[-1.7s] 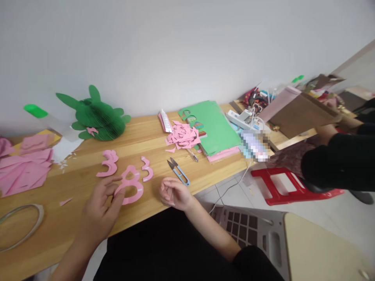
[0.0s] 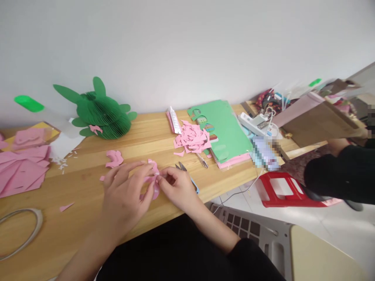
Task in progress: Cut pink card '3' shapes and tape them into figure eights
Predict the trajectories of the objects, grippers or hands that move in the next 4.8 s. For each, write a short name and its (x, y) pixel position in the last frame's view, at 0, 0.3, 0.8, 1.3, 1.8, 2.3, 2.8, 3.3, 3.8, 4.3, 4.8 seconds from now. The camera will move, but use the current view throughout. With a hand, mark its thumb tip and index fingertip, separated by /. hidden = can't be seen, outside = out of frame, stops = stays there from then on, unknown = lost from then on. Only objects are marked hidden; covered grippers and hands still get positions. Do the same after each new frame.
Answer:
folding pink card figure eight: (153, 178) (156, 179) (160, 178) (165, 178) (163, 180) (163, 180) (166, 179) (160, 183) (156, 182) (156, 184) (154, 186)
left hand: (151, 178)/(155, 168) (155, 177)/(160, 170) (160, 176)/(165, 170) (164, 176)/(168, 173) (161, 176)/(165, 173) (163, 174)/(170, 170) (162, 174)/(169, 171) (158, 179)/(151, 157) (153, 180)/(145, 158) stops
right hand: (158, 179)/(156, 185) (160, 179)/(156, 182) (161, 179)/(157, 182) (168, 181)/(165, 186) (168, 181)/(163, 187) (169, 180)/(165, 186) (172, 180)/(167, 185) (168, 184)/(165, 188) (163, 180)/(161, 183) (164, 181)/(162, 183) (163, 187)/(165, 184)

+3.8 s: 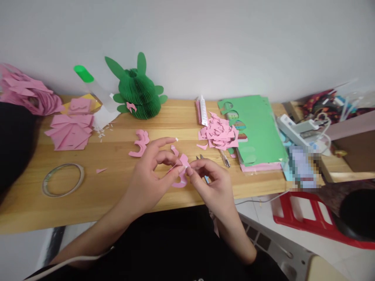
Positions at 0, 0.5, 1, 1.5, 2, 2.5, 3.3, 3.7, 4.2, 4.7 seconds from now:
folding pink card figure eight: (182, 169) (182, 171) (181, 173) (187, 172) (186, 177) (189, 172) (188, 172) (183, 167) (170, 159) (172, 157)
left hand: (179, 166)/(176, 143) (180, 166)/(176, 143) (181, 168)/(177, 145) (182, 164)/(193, 154) (187, 165)/(201, 152) (185, 166)/(201, 151) (184, 167)/(202, 150) (176, 163)/(174, 146) (86, 140)/(70, 126) (89, 128)/(78, 115)
right hand: (189, 169)/(186, 171) (190, 170)/(187, 172) (189, 176)/(190, 174) (189, 171)/(192, 169) (193, 172)/(189, 171) (193, 174)/(189, 173) (192, 175)/(189, 174) (190, 168)/(189, 169) (175, 154)/(179, 160) (176, 153)/(179, 158)

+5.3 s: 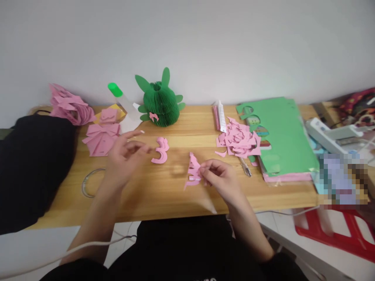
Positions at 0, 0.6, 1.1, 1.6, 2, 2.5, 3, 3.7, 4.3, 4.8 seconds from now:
folding pink card figure eight: (193, 170) (190, 176) (188, 170) (200, 166) (201, 163) (206, 165) (209, 165) (191, 162) stops
left hand: (145, 146)/(141, 134) (189, 175)/(183, 152) (186, 170)/(175, 144) (194, 176)/(207, 165) (200, 177)/(215, 166) (202, 180)/(227, 175) (200, 180)/(224, 175) (119, 140)/(112, 124) (144, 137)/(134, 122) (192, 151)/(176, 117)
right hand: (199, 170)/(201, 171) (199, 173)/(201, 174) (198, 186)/(201, 185) (203, 180)/(206, 180) (205, 183)/(202, 184) (208, 187)/(202, 188) (208, 188)/(204, 189) (200, 175)/(199, 178) (196, 176)/(197, 178) (201, 177)/(199, 180)

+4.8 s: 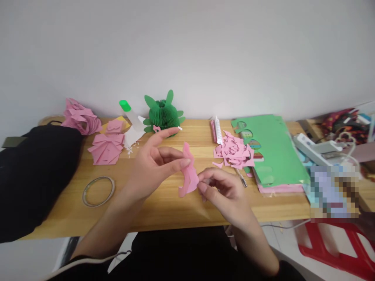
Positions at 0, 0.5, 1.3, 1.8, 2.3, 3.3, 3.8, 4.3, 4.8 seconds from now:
folding pink card figure eight: (189, 171) (189, 169) (190, 167) (185, 178) (173, 186) (171, 185) (170, 183) stops
left hand: (192, 160)/(178, 131) (196, 161)/(180, 134) (196, 158)/(181, 134) (191, 170)/(176, 146) (177, 181)/(168, 163) (171, 193)/(177, 183) (158, 207)/(165, 202) (158, 205)/(164, 201) (159, 205)/(165, 199)
right hand: (199, 184)/(197, 186) (201, 178)/(194, 180) (187, 180)/(190, 187) (181, 190)/(185, 199) (192, 186)/(193, 189) (175, 181)/(180, 185) (169, 197)/(170, 202) stops

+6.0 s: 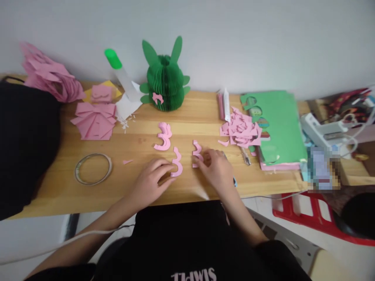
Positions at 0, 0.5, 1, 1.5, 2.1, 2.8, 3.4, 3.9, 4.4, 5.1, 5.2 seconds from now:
pink card '3' shape: (197, 153) (209, 140) (226, 138) (231, 143) (230, 154) (162, 156) (123, 172) (169, 167) (190, 157) (197, 159) (198, 159)
left hand: (172, 174)/(176, 170) (202, 131)/(203, 129) (225, 119)/(237, 124) (229, 123)/(237, 134) (235, 132)/(251, 137) (170, 141)/(170, 145) (124, 156)/(126, 159) (166, 155)/(168, 153) (189, 154)/(193, 165) (196, 152)/(199, 171) (196, 153)/(199, 172)
right hand: (198, 157)/(204, 157) (211, 145)/(211, 148) (242, 118)/(238, 109) (245, 125)/(242, 118) (245, 136)/(249, 128) (181, 127)/(183, 130) (132, 116)/(134, 122) (170, 159)/(175, 164) (192, 149)/(196, 151) (204, 163)/(199, 160) (205, 163)/(201, 162)

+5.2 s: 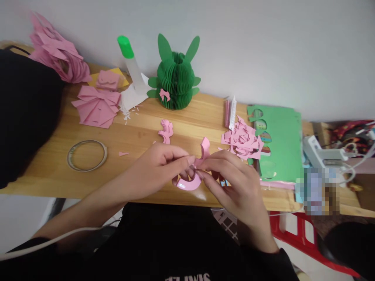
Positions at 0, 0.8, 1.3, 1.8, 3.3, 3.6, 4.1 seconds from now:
pink card '3' shape: (196, 166) (196, 164) (145, 159) (147, 140) (193, 155) (193, 156) (196, 156)
left hand: (195, 159)/(194, 179) (195, 159)/(191, 179) (144, 154)/(146, 165) (147, 131)/(149, 143) (191, 176)/(190, 161) (189, 176)/(190, 161) (192, 178)/(194, 167)
right hand: (202, 171)/(198, 170) (207, 170)/(209, 175) (138, 112)/(129, 110) (146, 146)/(159, 160) (192, 173)/(182, 170) (193, 174)/(187, 174) (196, 176)/(192, 178)

